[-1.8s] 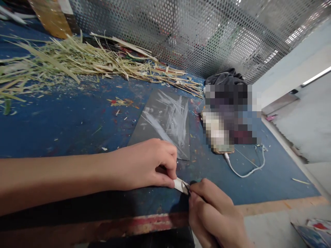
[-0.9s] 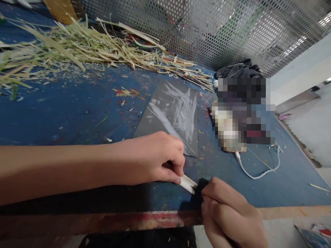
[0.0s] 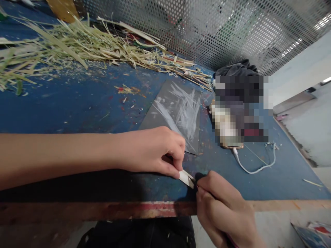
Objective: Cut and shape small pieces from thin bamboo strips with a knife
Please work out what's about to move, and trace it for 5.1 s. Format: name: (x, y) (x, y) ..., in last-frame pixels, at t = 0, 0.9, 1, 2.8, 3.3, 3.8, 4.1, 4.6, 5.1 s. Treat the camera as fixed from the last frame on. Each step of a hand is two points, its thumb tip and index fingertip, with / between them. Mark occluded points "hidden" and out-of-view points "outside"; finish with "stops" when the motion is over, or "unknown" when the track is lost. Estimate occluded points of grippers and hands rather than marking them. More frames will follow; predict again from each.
pink and black craft knife: (223, 233) (268, 227) (268, 215) hidden (186, 193) (282, 198) (215, 162) (260, 192) (260, 192)
flat bamboo strip: (184, 177) (174, 181) (173, 179) (179, 186) (180, 186) (178, 184) (186, 153) (200, 226) hidden
left hand: (178, 176)/(176, 176) (169, 195)/(175, 186) (169, 188)/(175, 181) (174, 184)/(171, 178) (176, 184)/(173, 178) (173, 184)/(173, 175) (182, 150)/(176, 148) (205, 232)/(189, 212) unknown
right hand: (203, 194)/(206, 220) (212, 199)/(216, 212) (213, 191)/(218, 204) unknown

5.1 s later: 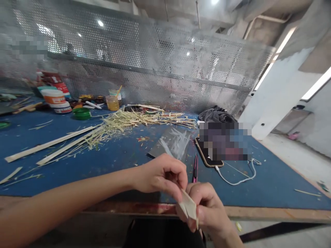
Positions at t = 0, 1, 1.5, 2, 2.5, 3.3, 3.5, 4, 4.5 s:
flat bamboo strip: (186, 203) (181, 183) (184, 183) (183, 171) (154, 169) (134, 149) (129, 144) (116, 131) (116, 131)
small cut bamboo piece: hidden hidden hidden hidden (167, 172) (158, 187) (166, 173) (174, 175) (180, 185)
left hand: (188, 207)/(177, 193) (178, 188)/(193, 183) (190, 198)/(204, 187) (193, 176)/(194, 185) (153, 153)/(182, 138) (124, 98)/(124, 101) (142, 120)/(130, 106) (168, 198)/(182, 191) (178, 195)/(183, 187)
right hand: (194, 216)/(187, 221) (191, 198)/(185, 203) (191, 197)/(183, 211) (189, 186)/(185, 200) (169, 180)/(162, 187) (161, 204)/(149, 215) (164, 187)/(156, 190) (177, 187)/(175, 191) (177, 191)/(172, 190)

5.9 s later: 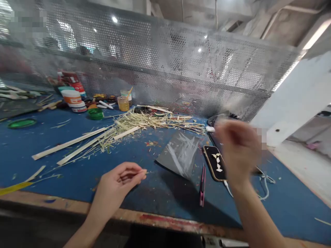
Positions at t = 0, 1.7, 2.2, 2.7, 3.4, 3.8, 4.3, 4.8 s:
small cut bamboo piece: (145, 172) hidden hidden (191, 183) (194, 177) (187, 187) (190, 190) (192, 188)
right hand: (220, 138)/(209, 132) (197, 189)/(192, 194) unknown

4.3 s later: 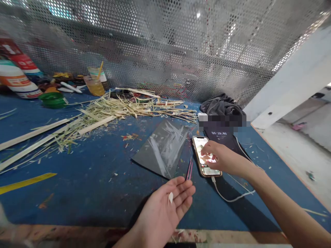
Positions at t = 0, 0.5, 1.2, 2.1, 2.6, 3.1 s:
small cut bamboo piece: (171, 198) (174, 194) (173, 194) (159, 208) hidden hidden
bunch of small bamboo chips: (208, 156) (210, 156) (173, 200) (162, 205) hidden hidden
left hand: (178, 187)/(180, 179) (179, 181)/(184, 174) (173, 172)/(182, 168) (161, 172)/(172, 161) (155, 171)/(163, 157) (161, 190)/(164, 168)
right hand: (209, 160)/(202, 158) (210, 160)/(207, 163) (209, 163)/(208, 162) (164, 221)/(159, 192) (134, 234)/(154, 174) (174, 196)/(180, 161)

